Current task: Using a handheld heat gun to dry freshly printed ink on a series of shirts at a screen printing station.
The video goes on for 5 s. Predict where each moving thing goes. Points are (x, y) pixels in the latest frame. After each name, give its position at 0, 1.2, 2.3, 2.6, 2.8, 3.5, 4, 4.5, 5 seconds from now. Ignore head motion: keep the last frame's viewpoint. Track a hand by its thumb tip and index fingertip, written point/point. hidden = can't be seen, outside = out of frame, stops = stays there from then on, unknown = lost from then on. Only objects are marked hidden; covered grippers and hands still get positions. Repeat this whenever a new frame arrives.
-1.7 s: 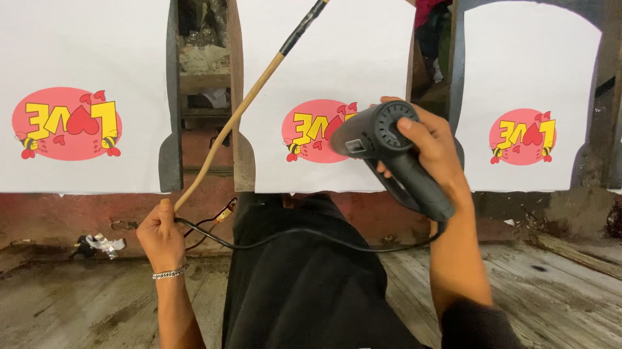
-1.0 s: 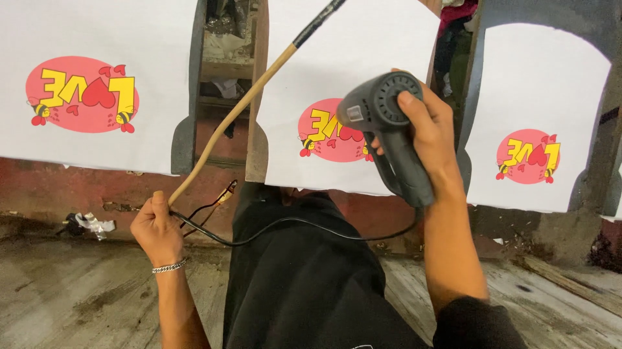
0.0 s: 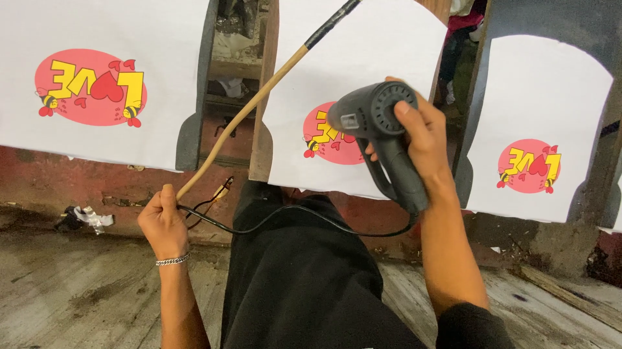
black heat gun: (383, 131) (289, 124) outside outside outside outside outside outside outside
tan power cable with black tape: (257, 99) (208, 50) outside outside outside outside outside (4, 19) outside
left hand: (166, 185)/(178, 214) (35, 170)/(49, 205) outside outside outside outside outside outside outside
right hand: (379, 126)/(366, 108) (315, 107)/(306, 78) outside outside outside outside outside outside outside

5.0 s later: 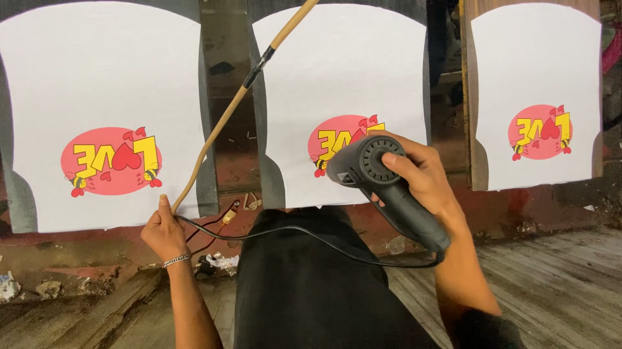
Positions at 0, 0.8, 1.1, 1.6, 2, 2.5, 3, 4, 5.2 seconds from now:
black heat gun: (381, 180) (399, 157) (399, 149) (408, 150) (414, 155) (412, 136) (439, 162) (446, 114) (446, 171)
right hand: (382, 155)/(366, 133) (404, 134)/(391, 128) (404, 124)/(391, 133) (409, 130)/(397, 137) (420, 128)/(406, 138) (410, 118)/(396, 132) (452, 134)/(437, 123) (468, 85)/(451, 100) (464, 143)/(443, 130)

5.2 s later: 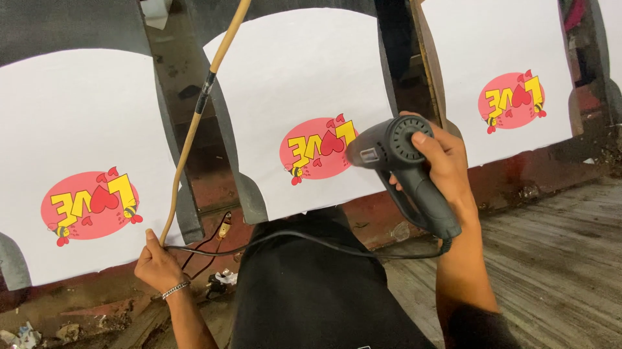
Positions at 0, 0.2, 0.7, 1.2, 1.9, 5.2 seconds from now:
black heat gun: (403, 163) (408, 153) (416, 182) (402, 191) (404, 163) (450, 234)
tan power cable with black tape: (195, 119) (210, 119) (209, 120) (210, 122) (206, 122) (494, 12)
left hand: (148, 233)/(166, 260) (158, 231)/(175, 259) (159, 228)/(178, 253) (161, 228)/(180, 247) (159, 227)/(177, 253) (412, 246)/(394, 226)
right hand: (413, 134)/(396, 122) (421, 127)/(409, 112) (424, 153)/(409, 144) (407, 163)/(392, 140) (415, 132)/(400, 119) (459, 314)/(580, 250)

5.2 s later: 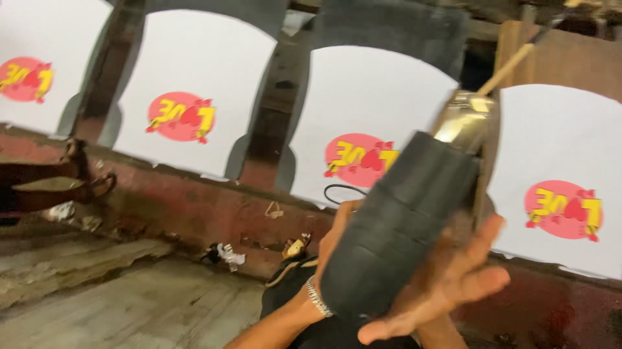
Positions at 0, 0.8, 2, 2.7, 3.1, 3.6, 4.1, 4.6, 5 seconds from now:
black heat gun: (403, 218) (448, 235) (70, 83) (53, 80) (24, 73) (16, 88) (20, 75) (19, 80) (26, 83)
tan power cable with black tape: (507, 68) (186, 85) (64, 48) (76, 51) (90, 68) (104, 63) (101, 68) (100, 62) (115, 65)
left hand: (376, 234)/(371, 219) (102, 171)/(103, 164) outside (9, 112)/outside (34, 115)/(28, 134) (33, 115)/(25, 132) (35, 115)/(27, 133) (33, 114)/(26, 133) (38, 116)/(29, 134)
right hand: (383, 296)/(499, 262) (466, 193)/(454, 178) (47, 53)/(101, 58) (29, 51)/(83, 60) (22, 44)/(41, 60) (17, 60)/(35, 63) (18, 51)/(38, 55) (16, 52)/(41, 51) (25, 54)/(47, 59)

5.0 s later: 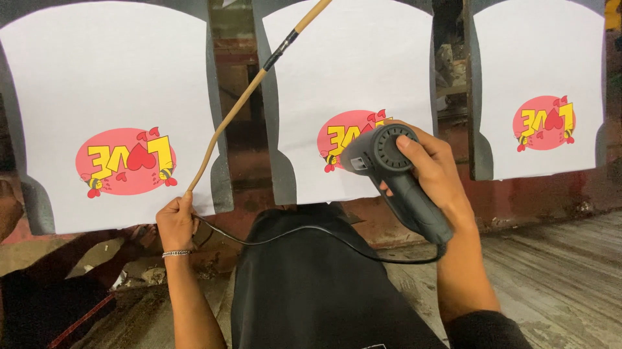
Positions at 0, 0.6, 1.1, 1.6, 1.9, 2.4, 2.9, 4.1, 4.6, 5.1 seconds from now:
black heat gun: (393, 172) (390, 152) (389, 151) (389, 135) (395, 159) (417, 136) (436, 138) (428, 149) (427, 155) (435, 146)
tan power cable with black tape: (245, 96) (241, 93) (242, 91) (245, 90) (253, 87) (272, 73) (270, 73) (240, 94) stops
right hand: (395, 137)/(376, 131) (391, 117)/(373, 131) (390, 109)/(371, 126) (399, 100)/(383, 126) (401, 121)/(392, 141) (445, 114)/(423, 128) (461, 118)/(425, 150) (449, 129)/(433, 160) (454, 125)/(434, 151) (457, 112)/(435, 135)

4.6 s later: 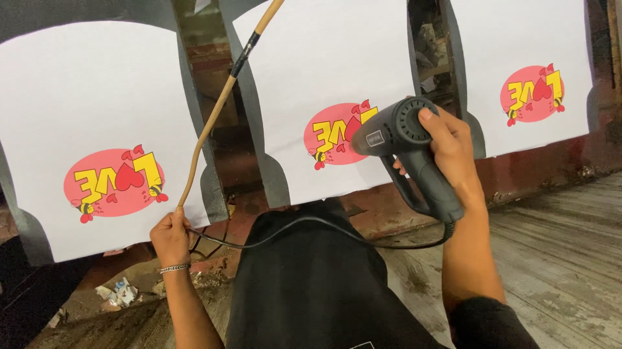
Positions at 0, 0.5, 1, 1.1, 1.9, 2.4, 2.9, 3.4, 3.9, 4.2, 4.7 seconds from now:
black heat gun: (406, 143) (414, 133) (441, 131) (446, 152) (450, 154) (459, 133) (460, 135) (436, 115) (434, 96) (418, 98) (441, 147)
tan power cable with black tape: (221, 101) (219, 103) (218, 100) (219, 99) (218, 103) (216, 108) (215, 109) (216, 110) (218, 113) (224, 112) (266, 65)
left hand: (180, 206)/(188, 227) (181, 207)/(189, 227) (187, 203)/(194, 223) (190, 200)/(197, 221) (196, 194)/(203, 217) (195, 195)/(202, 217) (195, 197)/(203, 219) (192, 196)/(198, 218) (194, 197)/(200, 220) (197, 197)/(202, 217) (207, 194)/(204, 220)
right hand: (429, 110)/(413, 138) (431, 97)/(414, 122) (449, 114)/(434, 124) (453, 123)/(433, 118) (469, 123)/(446, 108) (480, 110)/(455, 99) (470, 99)/(454, 122) (460, 84)/(448, 115) (468, 67)/(458, 92) (463, 65)/(455, 88) (462, 113)/(445, 106)

